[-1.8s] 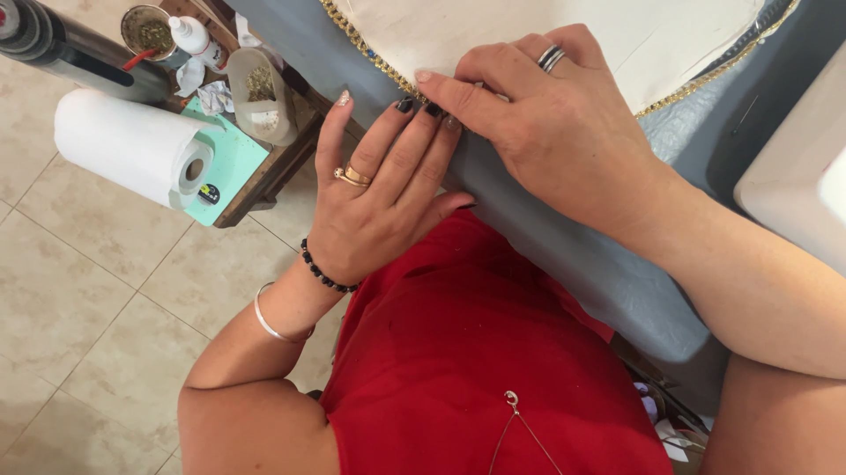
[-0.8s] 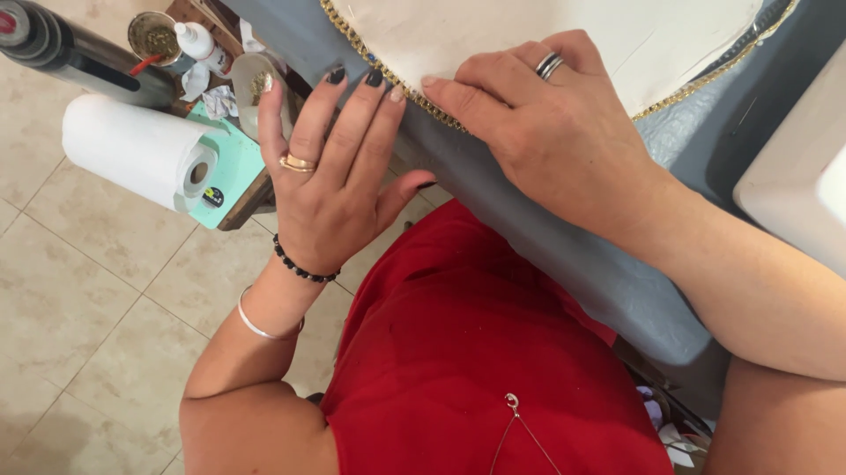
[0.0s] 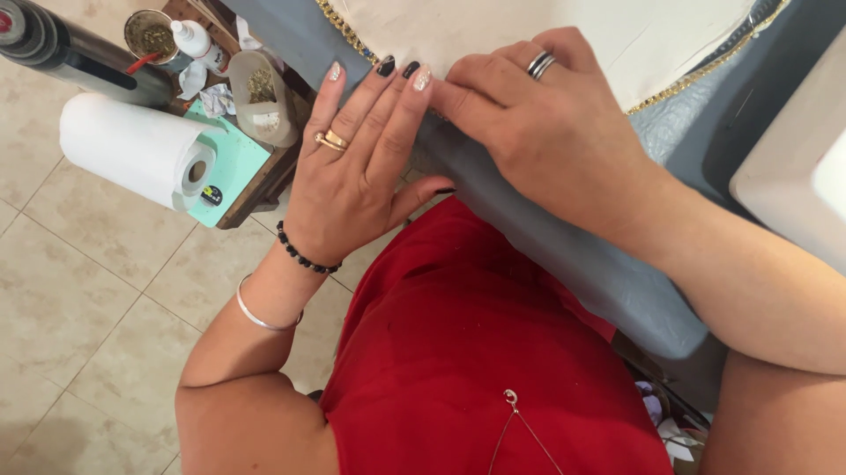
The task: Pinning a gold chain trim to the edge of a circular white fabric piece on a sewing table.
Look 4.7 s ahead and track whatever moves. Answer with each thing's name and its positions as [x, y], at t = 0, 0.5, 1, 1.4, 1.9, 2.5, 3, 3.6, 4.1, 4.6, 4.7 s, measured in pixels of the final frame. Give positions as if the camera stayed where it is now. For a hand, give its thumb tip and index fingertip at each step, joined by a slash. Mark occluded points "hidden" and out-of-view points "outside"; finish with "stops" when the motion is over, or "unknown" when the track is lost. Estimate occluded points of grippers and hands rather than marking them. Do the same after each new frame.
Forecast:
round white fabric piece: [529, 18] [555, 55] [557, 63] [544, 62] [549, 58] [557, 64] [555, 59] [653, 11] stops
gold chain trim: [439, 113] [478, 138] [483, 139] [480, 130] [475, 125] [462, 123] [457, 122] [488, 133] [502, 135] [502, 134] [504, 143]
left hand: [460, 185]/[425, 86] [468, 192]/[442, 100] [464, 220]/[460, 128] [465, 216]/[464, 122] [460, 214]/[441, 112] [459, 212]/[437, 107] [463, 211]/[443, 102] [477, 205]/[458, 106] [487, 215]/[469, 110] stops
right hand: [494, 88]/[446, 92] [509, 116]/[497, 108] [528, 84]/[528, 127] [539, 91]/[539, 132] [533, 89]/[541, 125] [506, 98]/[468, 96] [530, 108]/[477, 104] unknown

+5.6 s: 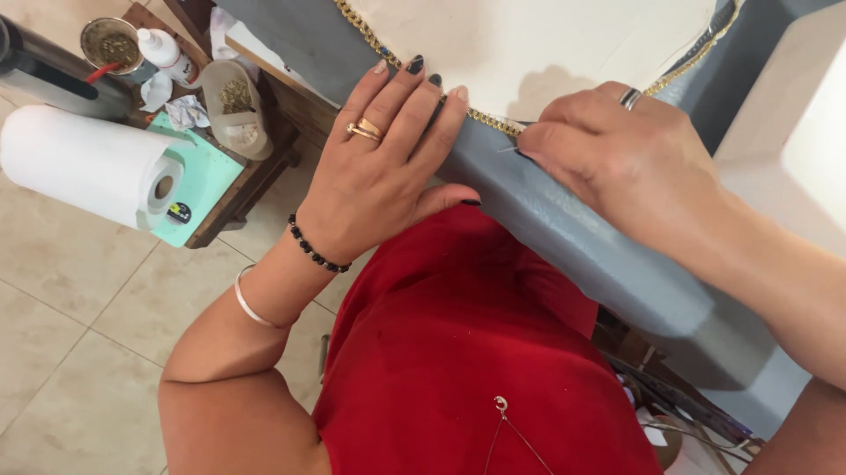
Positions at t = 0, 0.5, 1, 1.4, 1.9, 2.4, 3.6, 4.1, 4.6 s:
round white fabric piece: [529, 46] [518, 28] [518, 32] [520, 32] [518, 26] [524, 29] [517, 26] [526, 25] [523, 21]
gold chain trim: [494, 123] [482, 117] [496, 123] [482, 116] [477, 111] [471, 106] [468, 108] [468, 106] [457, 100]
blue-headed sewing pin: [509, 149] [478, 101] [478, 102] [476, 103] [477, 100] [479, 96] hidden hidden hidden
left hand: [486, 200]/[463, 95] [487, 199]/[458, 93] [484, 198]/[461, 93] [483, 198]/[461, 94] [484, 198]/[464, 92] [474, 195]/[453, 104] [477, 197]/[457, 90] [476, 196]/[458, 92] [470, 190]/[430, 131]
right hand: [534, 142]/[523, 141] [507, 103]/[497, 100] [505, 99]/[494, 98] [503, 101]/[495, 99] [503, 101]/[496, 99] [494, 103]/[493, 99] [482, 95]/[495, 103] [486, 95]/[487, 100] [489, 94]/[487, 100]

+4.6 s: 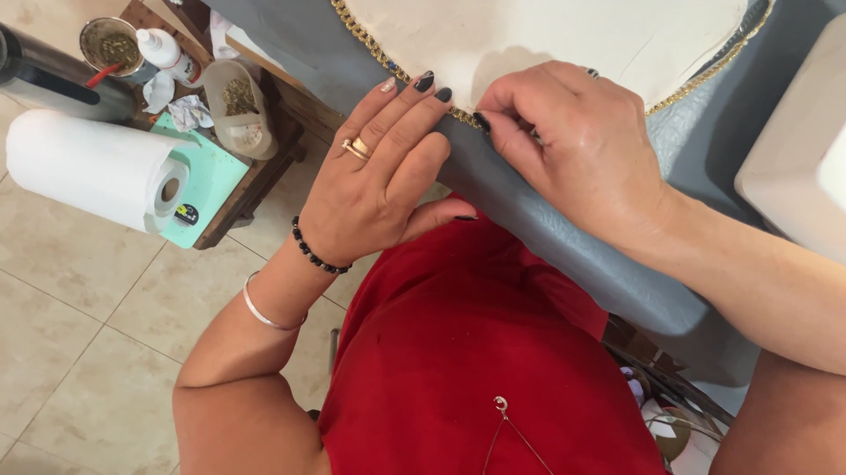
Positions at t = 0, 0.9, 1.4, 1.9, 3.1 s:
round white fabric piece: [535, 34] [531, 34] [530, 34] [530, 30] [536, 57]
gold chain trim: [464, 117] [462, 117] [464, 115] [456, 109] [502, 145]
left hand: [479, 212]/[436, 149] [474, 216]/[431, 154] [476, 212]/[431, 152] [478, 210]/[434, 144] [467, 184]/[424, 128]
right hand: [498, 109]/[495, 115] [497, 111]/[497, 111] [502, 109]/[496, 112] [491, 101]/[489, 105] [544, 221]/[543, 145]

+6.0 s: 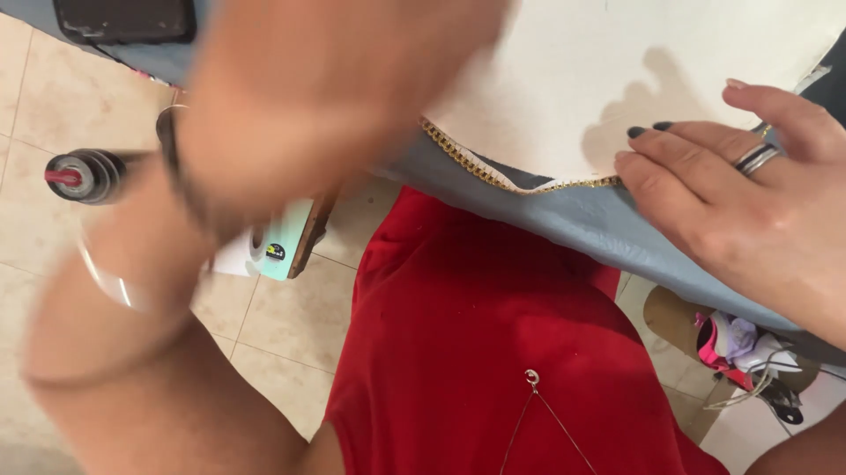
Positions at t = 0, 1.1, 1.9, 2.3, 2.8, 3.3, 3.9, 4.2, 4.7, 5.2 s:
round white fabric piece: [621, 73] [586, 84] [571, 75] [565, 71] [565, 73] [569, 74] [583, 73] [582, 81] stops
gold chain trim: [509, 185] [512, 170] [510, 182] [518, 178] [495, 171] [487, 163] [494, 163] [550, 187] stops
left hand: [399, 52]/[440, 15] [490, 226]/[475, 159] [503, 252]/[489, 175] [511, 252]/[495, 170] [511, 254]/[488, 176] [496, 244]/[475, 164] [515, 244]/[480, 145] [537, 255]/[513, 165] [545, 270]/[521, 178] [549, 278]/[526, 172]
right hand: [640, 161]/[632, 158] [569, 191]/[568, 180] [525, 142]/[538, 156] [535, 135]/[538, 147] [504, 165]/[490, 150] [513, 149]/[496, 155] [519, 152]/[505, 155] [580, 138]/[558, 134] [561, 165]/[565, 156] [572, 155]/[575, 157]

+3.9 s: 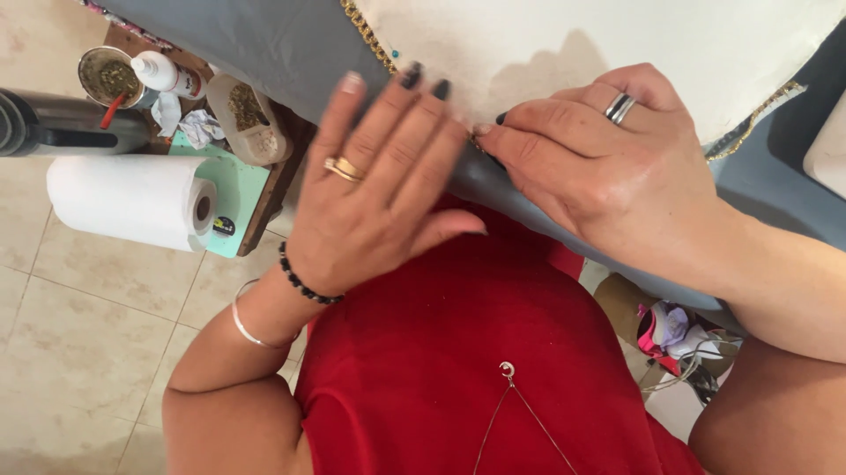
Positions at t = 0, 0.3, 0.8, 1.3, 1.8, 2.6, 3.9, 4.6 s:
round white fabric piece: [582, 46] [578, 54] [573, 61] [576, 61] [574, 66] stops
gold chain trim: [476, 141] [535, 171] [528, 169] [532, 165] [521, 156] [512, 157] [535, 168] [512, 162]
left hand: [494, 231]/[463, 118] [517, 244]/[498, 143] [522, 260]/[504, 159] [527, 269]/[510, 153] [525, 261]/[500, 136] [527, 260]/[491, 141] [529, 257]/[508, 145] [521, 246]/[494, 146]
right hand: [504, 131]/[488, 132] [569, 120]/[547, 113] [546, 148]/[552, 139] [559, 138]/[561, 141] [579, 152]/[558, 157] [595, 134]/[546, 137] [583, 149]/[586, 174] [574, 155]/[537, 159]

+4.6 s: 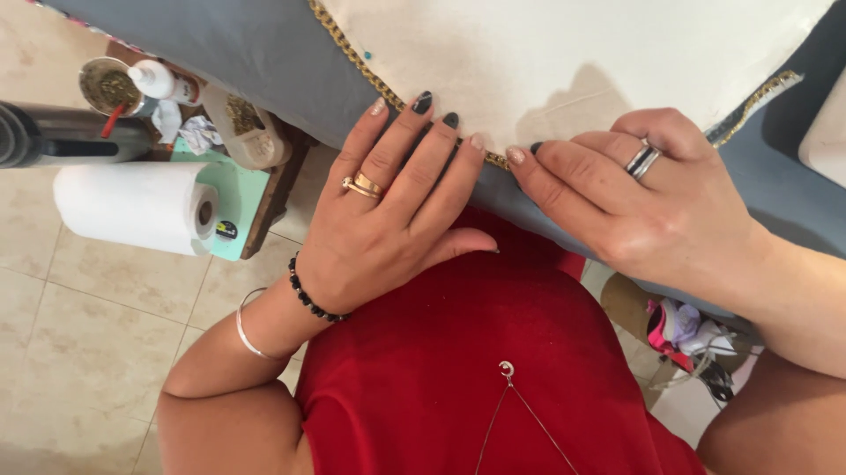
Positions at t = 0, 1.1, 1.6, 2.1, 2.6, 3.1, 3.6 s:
round white fabric piece: [555, 63] [555, 50] stops
gold chain trim: [497, 160] [492, 158] [477, 151] [470, 149] [468, 146] [477, 150] [492, 147]
left hand: [507, 246]/[477, 144] [503, 240]/[459, 155] [485, 243]/[456, 156] [489, 237]/[456, 156] [487, 234]/[454, 153] [491, 238]/[466, 125] [513, 255]/[482, 140]
right hand: [561, 151]/[523, 156] [580, 152]/[524, 150] [504, 186]/[498, 137] [495, 198]/[486, 134] [493, 198]/[487, 137] [495, 201]/[499, 142] [489, 212]/[518, 137]

